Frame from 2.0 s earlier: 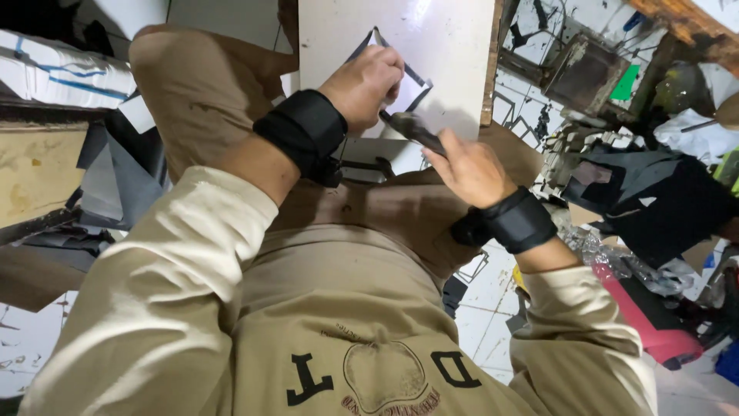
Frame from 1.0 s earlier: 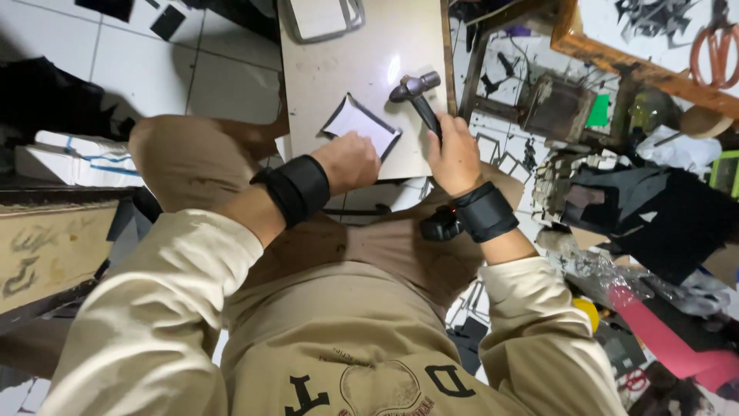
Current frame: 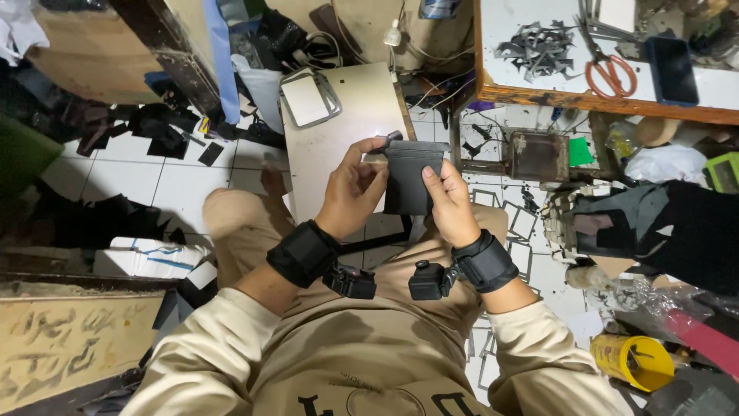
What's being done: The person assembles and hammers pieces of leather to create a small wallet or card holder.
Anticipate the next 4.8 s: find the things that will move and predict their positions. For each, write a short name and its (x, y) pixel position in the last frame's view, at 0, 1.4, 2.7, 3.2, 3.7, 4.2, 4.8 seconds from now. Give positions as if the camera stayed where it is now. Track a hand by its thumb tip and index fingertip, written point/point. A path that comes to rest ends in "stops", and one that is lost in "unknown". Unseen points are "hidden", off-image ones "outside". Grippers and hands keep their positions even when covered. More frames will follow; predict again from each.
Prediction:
black leather card holder with white lining: (413, 178) (364, 194) (363, 186) (365, 185) (362, 188) (364, 188) (364, 195)
left hand: (386, 172)/(382, 143) (368, 226)/(365, 216) (372, 223)/(367, 219) (360, 213)/(361, 208) (362, 224)/(360, 225) (365, 224)/(357, 217) (363, 225)/(357, 209)
right hand: (427, 169)/(414, 157) (379, 227)/(381, 219) (378, 223)/(375, 219) (378, 224)/(378, 220) (370, 224)/(369, 221) (375, 223)/(374, 223) (367, 229)/(365, 224)

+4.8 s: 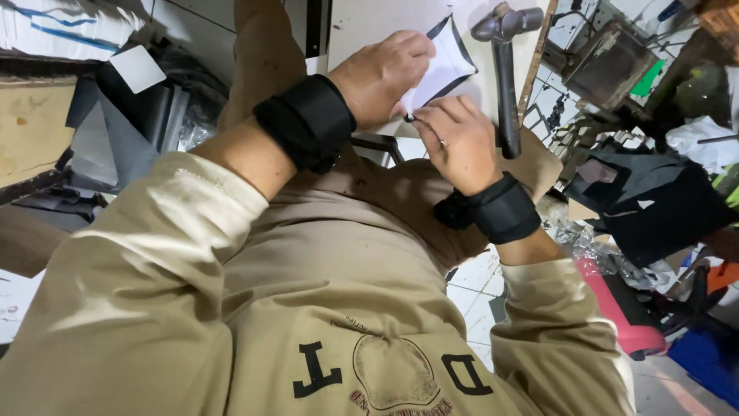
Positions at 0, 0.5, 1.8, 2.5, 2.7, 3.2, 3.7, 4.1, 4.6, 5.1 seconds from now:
black leather card holder with white lining: (434, 67) (438, 64) (447, 62) (423, 65) (427, 65) (432, 63) (433, 65) (437, 67) (489, 90) (504, 77)
hammer with dark handle: (506, 74) (506, 74) (506, 74) (483, 97) (435, 135) (436, 130) (432, 123) (511, 61) (524, 66) (524, 66)
left hand: (406, 108)/(412, 83) (406, 105)/(409, 82) (409, 109)/(415, 85) (393, 97)/(396, 81) (391, 89)/(397, 83) (398, 83)/(403, 80) (393, 91)/(401, 82) (394, 94)/(391, 91) (499, 52)/(541, 34) (478, 62)/outside
right hand: (416, 123)/(418, 116) (424, 123)/(420, 119) (430, 120)/(435, 103) (471, 108)/(484, 92) (427, 150)/(446, 134) (431, 143)/(453, 136) (429, 138)/(449, 131) (506, 80)/(521, 57) (512, 95)/(553, 53) (532, 83)/(576, 53)

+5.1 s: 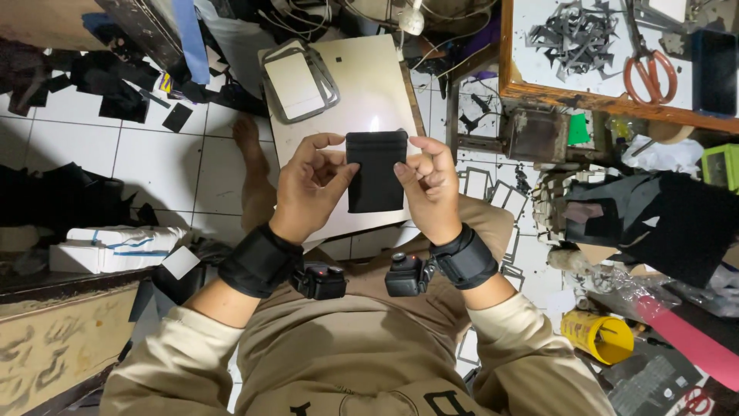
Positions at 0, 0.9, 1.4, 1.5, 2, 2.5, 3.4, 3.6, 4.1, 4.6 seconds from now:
black leather card holder with white lining: (376, 171) (365, 169) (354, 185) (357, 184) (355, 183) (354, 182) (347, 179) stops
left hand: (354, 170)/(341, 140) (335, 160)/(321, 133) (357, 216)/(356, 195) (358, 215)/(356, 195) (358, 209)/(350, 195) (360, 204)/(351, 194) (359, 209)/(354, 208) stops
right hand: (398, 167)/(412, 142) (387, 185)/(381, 176) (370, 218)/(367, 207) (370, 218)/(368, 209) (369, 214)/(370, 211) (369, 212)/(371, 207) stops

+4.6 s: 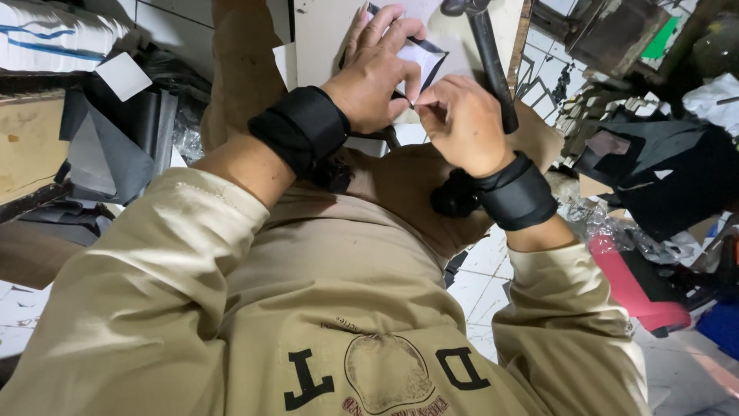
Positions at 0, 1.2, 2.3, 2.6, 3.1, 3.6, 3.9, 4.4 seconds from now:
black leather card holder with white lining: (406, 58) (405, 66) (404, 62) (406, 66) (410, 68) (404, 67) (409, 70) (409, 80)
hammer with dark handle: (487, 53) (487, 53) (487, 53) (487, 53) (482, 42) (432, 128) (433, 127) (464, 96)
left hand: (404, 109)/(401, 104) (396, 105)/(395, 92) (400, 98)/(402, 80) (398, 103)/(399, 86) (393, 99)/(394, 90) (388, 90)/(390, 89) (385, 93)/(392, 89) (388, 86)/(406, 77)
right hand: (422, 111)/(423, 107) (414, 118)/(415, 111) (414, 119)/(410, 103) (415, 116)/(412, 112) (473, 58)/(500, 24) (423, 142)/(443, 127) (426, 140)/(445, 121) (453, 108)/(465, 95)

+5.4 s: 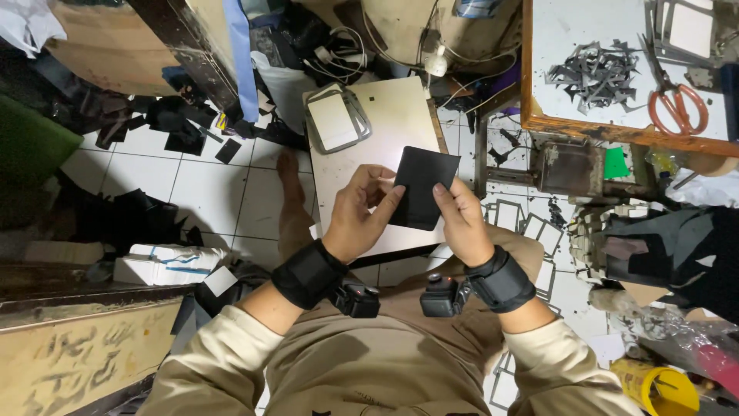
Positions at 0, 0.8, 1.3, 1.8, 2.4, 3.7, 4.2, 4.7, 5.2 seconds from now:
black leather card holder with white lining: (424, 188) (413, 202) (384, 209) (385, 202) (384, 198) (379, 194) (380, 194) (380, 200) (379, 200)
left hand: (399, 192)/(391, 177) (394, 198)/(390, 167) (377, 234)/(379, 230) (381, 235)/(378, 227) (381, 231)/(376, 229) (381, 232)/(376, 226) (380, 234)/(375, 228) stops
right hand: (437, 189)/(423, 176) (427, 199)/(415, 187) (402, 247)/(395, 231) (394, 242)/(395, 239) (391, 237)/(393, 232) (392, 238)/(382, 227) (392, 232)/(388, 230) (384, 240)/(381, 232) (384, 235)/(380, 233)

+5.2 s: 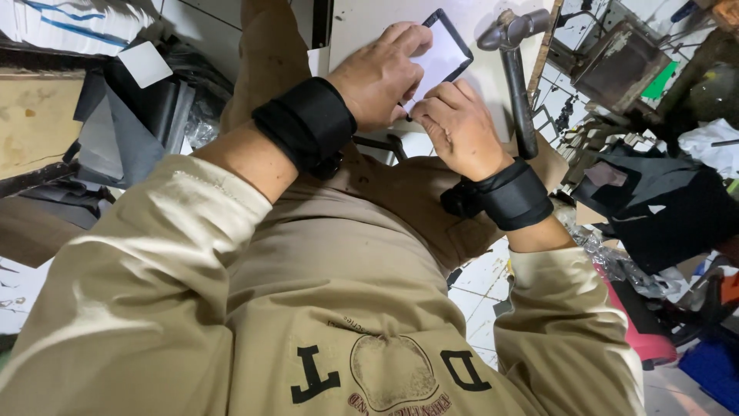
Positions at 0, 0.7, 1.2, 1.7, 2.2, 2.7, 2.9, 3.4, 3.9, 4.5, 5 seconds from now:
black leather card holder with white lining: (432, 60) (432, 57) (436, 54) (425, 62) (427, 65) (434, 74) (425, 111) (442, 83) (441, 76) (440, 71) (443, 62)
hammer with dark handle: (516, 79) (516, 79) (516, 79) (514, 69) (434, 125) (452, 125) (519, 98) (512, 99) (507, 71) (487, 101) (476, 113)
left hand: (405, 106)/(398, 98) (402, 109)/(401, 94) (406, 109)/(398, 96) (398, 102)/(394, 98) (385, 91)/(400, 89) (385, 134)/(411, 92) (385, 137)/(406, 127) (461, 73)/(474, 51) (432, 80)/(444, 66) (420, 97)/(441, 62) (423, 87)/(437, 59)
right hand: (421, 118)/(416, 114) (418, 117)/(416, 113) (421, 109)/(443, 79) (509, 77)/(519, 66) (442, 140)/(440, 120) (456, 142)/(457, 113) (522, 113)/(522, 93) (530, 112)/(534, 90) (516, 89)/(525, 59) (508, 112)/(515, 85) (493, 124)/(497, 100)

